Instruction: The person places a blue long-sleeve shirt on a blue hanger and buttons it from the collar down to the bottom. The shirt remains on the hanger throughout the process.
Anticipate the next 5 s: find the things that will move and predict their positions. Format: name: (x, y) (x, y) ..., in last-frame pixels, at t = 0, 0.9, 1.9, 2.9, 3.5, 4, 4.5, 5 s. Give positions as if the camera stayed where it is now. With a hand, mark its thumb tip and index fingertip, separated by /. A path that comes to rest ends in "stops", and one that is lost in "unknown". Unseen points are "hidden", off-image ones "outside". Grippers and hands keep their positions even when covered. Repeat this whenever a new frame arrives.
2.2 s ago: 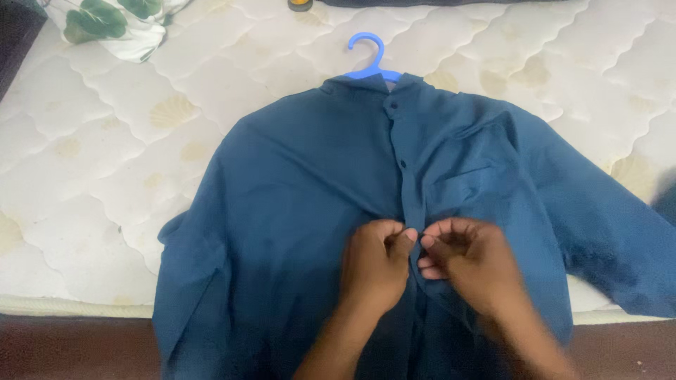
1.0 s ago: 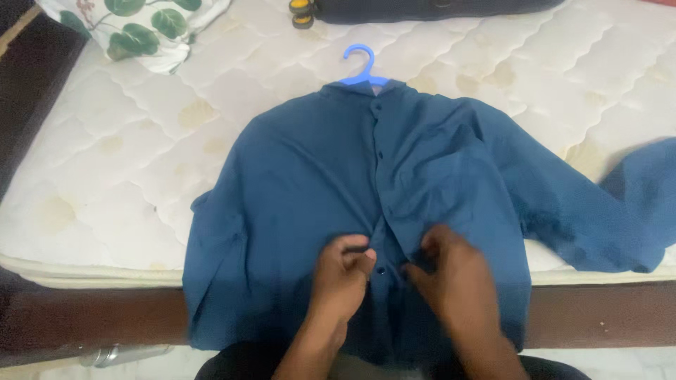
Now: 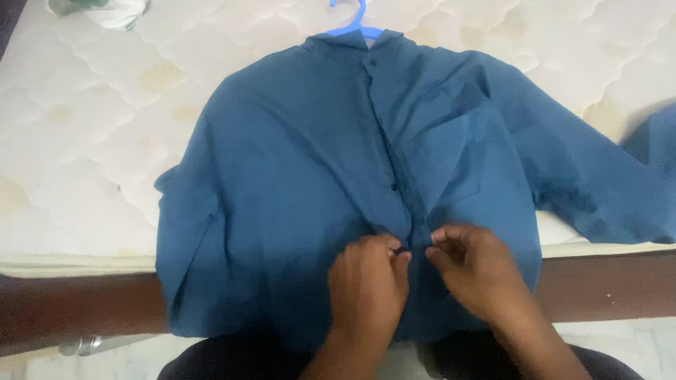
blue long-sleeve shirt: (364, 195) (370, 199) (370, 198) (370, 199) (363, 199) (368, 187) (364, 177) (364, 175)
left hand: (406, 256)/(396, 249) (411, 253)/(410, 257) (419, 252)/(416, 255) (419, 251)/(416, 264) (389, 230)/(385, 220) (382, 192)/(380, 184) (393, 184)/(387, 181) (396, 185)/(395, 189)
right hand: (428, 249)/(434, 247) (432, 251)/(441, 242) (429, 259)/(430, 253) (428, 250)/(428, 252) (435, 243)/(440, 237) (395, 207)/(409, 178) (415, 193)/(418, 176) (419, 193)/(417, 171)

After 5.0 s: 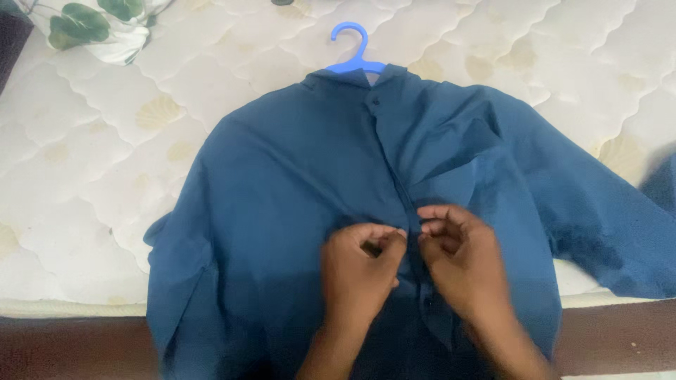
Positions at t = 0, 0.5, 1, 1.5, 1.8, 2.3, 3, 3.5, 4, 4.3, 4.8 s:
blue long-sleeve shirt: (364, 220) (368, 219) (366, 220) (366, 224) (368, 224) (366, 225) (365, 225) (364, 225) (363, 227) (369, 236) (367, 250)
left hand: (398, 234)/(397, 237) (399, 232)/(400, 240) (404, 228)/(405, 236) (403, 233)/(404, 239) (403, 238)/(404, 246) (403, 236)/(405, 242) (405, 232)/(402, 239) (400, 237)/(397, 243) (401, 234)/(395, 238) (390, 250)/(387, 260) (427, 365)/(399, 350)
right hand: (424, 239)/(421, 214) (432, 233)/(438, 206) (421, 235)/(428, 207) (416, 241)/(429, 214) (413, 244)/(426, 222) (425, 239)/(432, 217) (413, 240)/(426, 221) (416, 247)/(426, 226) (421, 244)/(434, 226) (427, 290)/(445, 284) (457, 344)/(460, 322)

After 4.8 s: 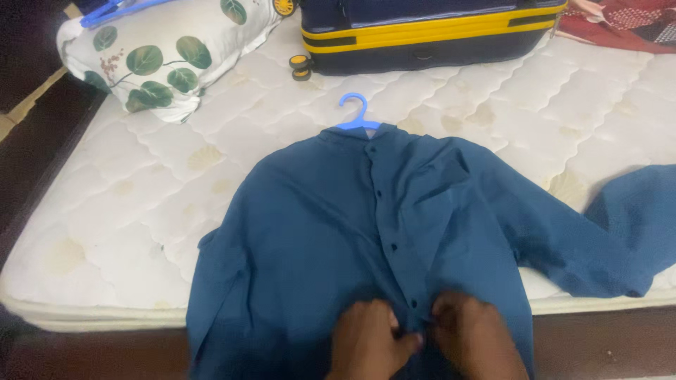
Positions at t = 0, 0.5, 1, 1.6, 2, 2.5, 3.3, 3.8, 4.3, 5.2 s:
blue long-sleeve shirt: (364, 253) (368, 256) (372, 278) (369, 276) (370, 276) (372, 287) stops
left hand: (411, 337)/(389, 328) (396, 324)/(386, 318) outside/(399, 365) outside/(416, 371) outside/(421, 371) outside outside outside outside outside
right hand: (437, 330)/(439, 313) (434, 354)/(437, 319) (431, 365)/(442, 378) (432, 370)/(440, 376) (436, 378)/(434, 369) outside outside outside outside (445, 376)/outside

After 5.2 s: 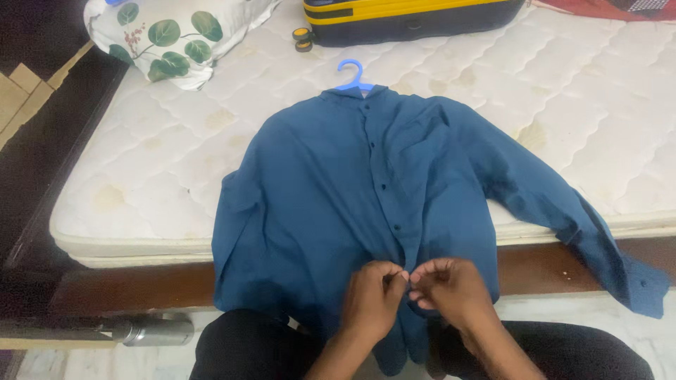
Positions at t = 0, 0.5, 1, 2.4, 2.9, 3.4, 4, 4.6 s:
blue long-sleeve shirt: (361, 210) (361, 212) (369, 215) (377, 236) (367, 238) (368, 233) (369, 241) (367, 248)
left hand: (405, 274)/(401, 280) (402, 268)/(399, 273) (394, 276)/(394, 267) (404, 324)/(392, 317) (405, 347)/(403, 344) (404, 334)/(405, 336) (412, 351)/(405, 343) (417, 357)/(406, 356)
right hand: (415, 275)/(412, 281) (405, 298)/(414, 290) (412, 308)/(418, 292) (430, 334)/(444, 339) (430, 341)/(436, 344) (419, 339)/(426, 342) (422, 346)/(428, 349) (424, 349)/(434, 358)

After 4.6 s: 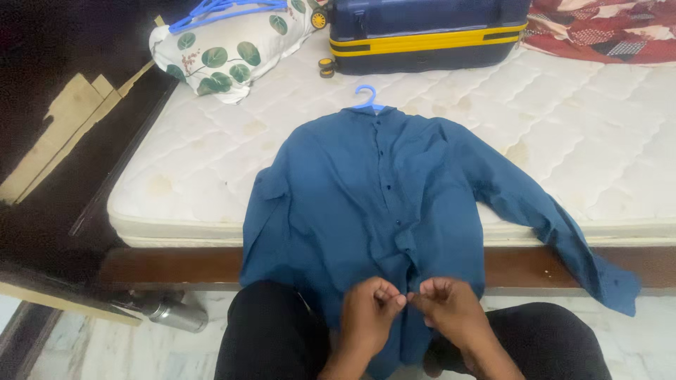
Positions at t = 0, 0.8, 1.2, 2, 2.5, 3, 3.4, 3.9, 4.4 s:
left hand: (405, 297)/(397, 298) (404, 295)/(408, 298) (406, 294)/(409, 297) (406, 292)/(405, 295) (404, 290)/(402, 294) (401, 290)/(400, 294) (404, 293)/(405, 297) (398, 278)/(399, 279) (399, 276)/(399, 277)

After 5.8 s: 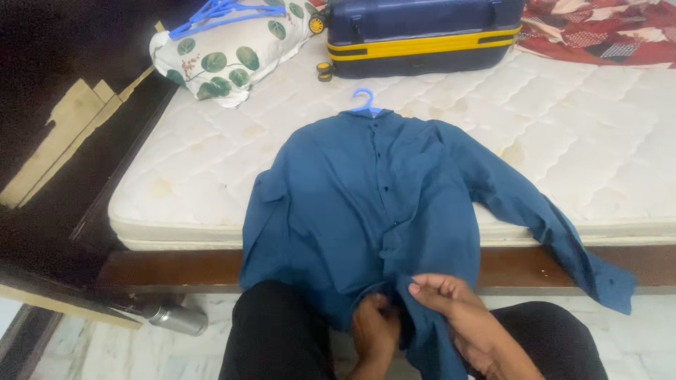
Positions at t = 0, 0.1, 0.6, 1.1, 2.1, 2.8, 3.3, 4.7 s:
left hand: (392, 309)/(385, 301) (393, 313)/(384, 306) (383, 318)/(382, 315) (395, 337)/(388, 334) (398, 344)/(395, 341) (403, 345)/(400, 346) (403, 345)/(401, 345) (402, 330)/(398, 326)
right hand: (413, 286)/(407, 287) (417, 288)/(411, 281) (426, 319)/(422, 292) (416, 333)/(419, 327) (417, 339)/(419, 328) (418, 339)/(422, 326) (415, 340)/(420, 325) (416, 325)/(435, 310)

